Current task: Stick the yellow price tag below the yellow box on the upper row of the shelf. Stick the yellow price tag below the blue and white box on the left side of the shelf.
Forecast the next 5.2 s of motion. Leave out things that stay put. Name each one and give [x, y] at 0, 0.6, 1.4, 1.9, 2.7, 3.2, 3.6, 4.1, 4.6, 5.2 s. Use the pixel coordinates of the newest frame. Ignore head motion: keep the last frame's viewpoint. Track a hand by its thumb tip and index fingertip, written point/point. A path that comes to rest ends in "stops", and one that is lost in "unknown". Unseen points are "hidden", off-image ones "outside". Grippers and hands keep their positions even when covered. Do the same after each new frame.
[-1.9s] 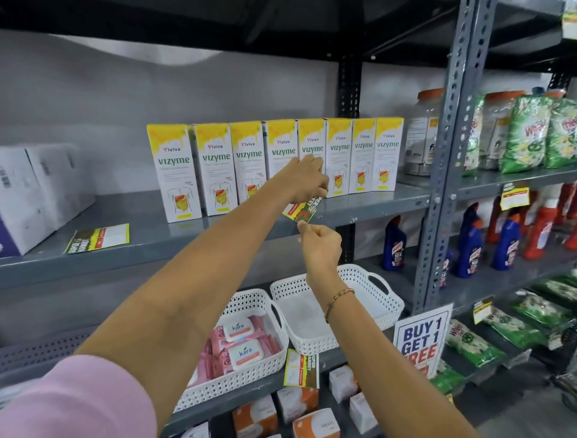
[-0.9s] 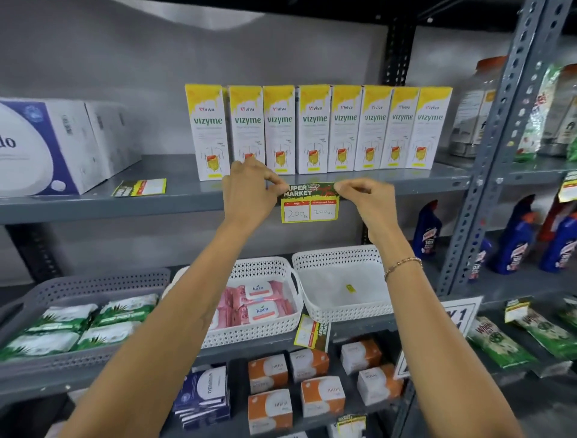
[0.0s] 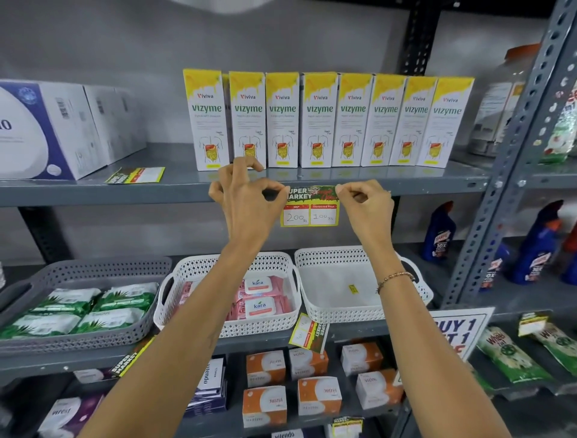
yellow price tag marked 200/100: [309, 206] [312, 203] [311, 203] [312, 203] [324, 206] stops
yellow price tag marked 350/200: [135, 175] [135, 175] [135, 175] [135, 175] [135, 175] [135, 175] [135, 173] [128, 172] [122, 175] [133, 168]
left hand: [287, 186]/[282, 188] [289, 181]/[286, 185] [311, 182]/[286, 169] [307, 179]/[287, 176] [272, 182]/[269, 180] [76, 157]/[81, 176] [110, 171]/[109, 179] [101, 178]/[108, 188] [104, 169]/[105, 193] [85, 156]/[90, 150]
right hand: [339, 186]/[339, 190] [341, 182]/[341, 187] [314, 183]/[346, 178] [318, 179]/[346, 182] [340, 179]/[354, 183] [155, 165]/[158, 168] [153, 179]/[146, 179] [153, 163]/[151, 172] [134, 165]/[129, 174] [146, 136]/[151, 135]

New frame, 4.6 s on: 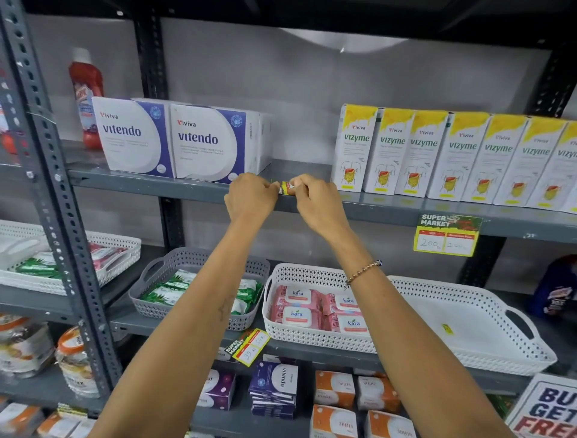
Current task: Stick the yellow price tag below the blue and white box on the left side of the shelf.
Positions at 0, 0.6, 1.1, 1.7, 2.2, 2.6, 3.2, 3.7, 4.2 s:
yellow price tag marked 350/200: [285, 188] [294, 182] [221, 198] [173, 208] [170, 205] [167, 200] [166, 200] stops
left hand: [276, 181]/[274, 201] [266, 170]/[269, 166] [199, 173]/[199, 172] [158, 187]/[155, 187] [156, 189]/[153, 191] [155, 181]/[153, 183] [156, 181]/[151, 183] [176, 182]/[148, 178] [159, 185]/[138, 178]
right hand: [302, 181]/[291, 187] [313, 159]/[315, 158] [249, 182]/[250, 186] [202, 194]/[197, 201] [199, 196]/[195, 201] [197, 185]/[194, 193] [198, 185]/[201, 194] [176, 186]/[206, 186] [193, 186]/[208, 184]

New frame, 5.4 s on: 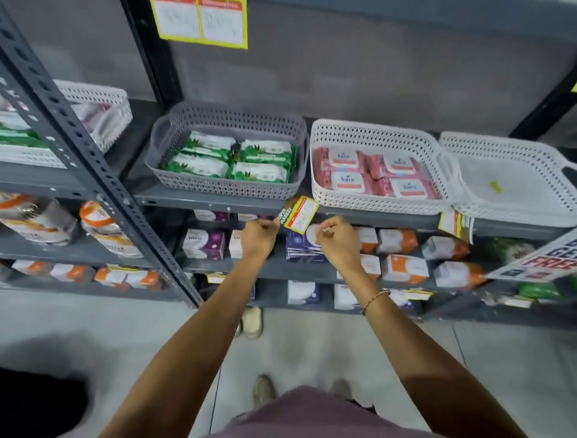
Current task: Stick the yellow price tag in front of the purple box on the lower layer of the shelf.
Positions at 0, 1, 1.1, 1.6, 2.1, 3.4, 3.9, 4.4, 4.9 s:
yellow supermarket price tag: [298, 213] [246, 233] [238, 230] [235, 220] [233, 219] [228, 218] [233, 216] [236, 217] [230, 217]
left hand: [277, 220]/[276, 235] [224, 222]/[217, 229] [219, 217]/[215, 221] [217, 212]/[214, 212] [215, 211]/[212, 210] [232, 208]/[202, 202] [224, 208]/[200, 202] [205, 208]/[195, 205] [311, 216]/[304, 221]
right hand: [319, 231]/[321, 230] [263, 218]/[265, 221] [257, 217]/[258, 218] [258, 217]/[258, 221] [254, 212]/[255, 219] [232, 207]/[258, 209] [239, 210]/[262, 211] [255, 210]/[267, 216] [329, 226]/[338, 227]

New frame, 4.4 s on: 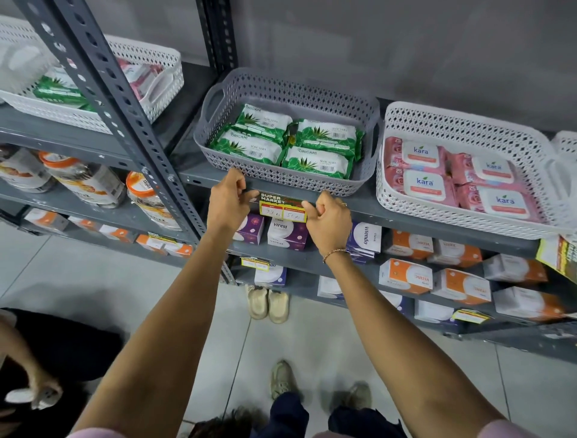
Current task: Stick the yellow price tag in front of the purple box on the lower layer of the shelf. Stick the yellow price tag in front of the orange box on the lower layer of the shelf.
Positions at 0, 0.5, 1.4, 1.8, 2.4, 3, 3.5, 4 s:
yellow supermarket price tag: [559, 255] [559, 255] [553, 262] [498, 295] [449, 256] [446, 249] stops
left hand: [251, 194]/[241, 190] [377, 223]/[366, 227] [544, 259]/[526, 262] [509, 272]/[498, 267] [443, 244]/[438, 243] [438, 234]/[431, 239] [433, 234]/[429, 239] [451, 236]/[428, 233]
right hand: [307, 203]/[321, 213] [397, 237]/[409, 241] [568, 285]/[573, 290] [536, 296]/[535, 299] [481, 254]/[483, 255] [479, 242]/[478, 248] [482, 243]/[481, 249] [469, 238]/[492, 242]

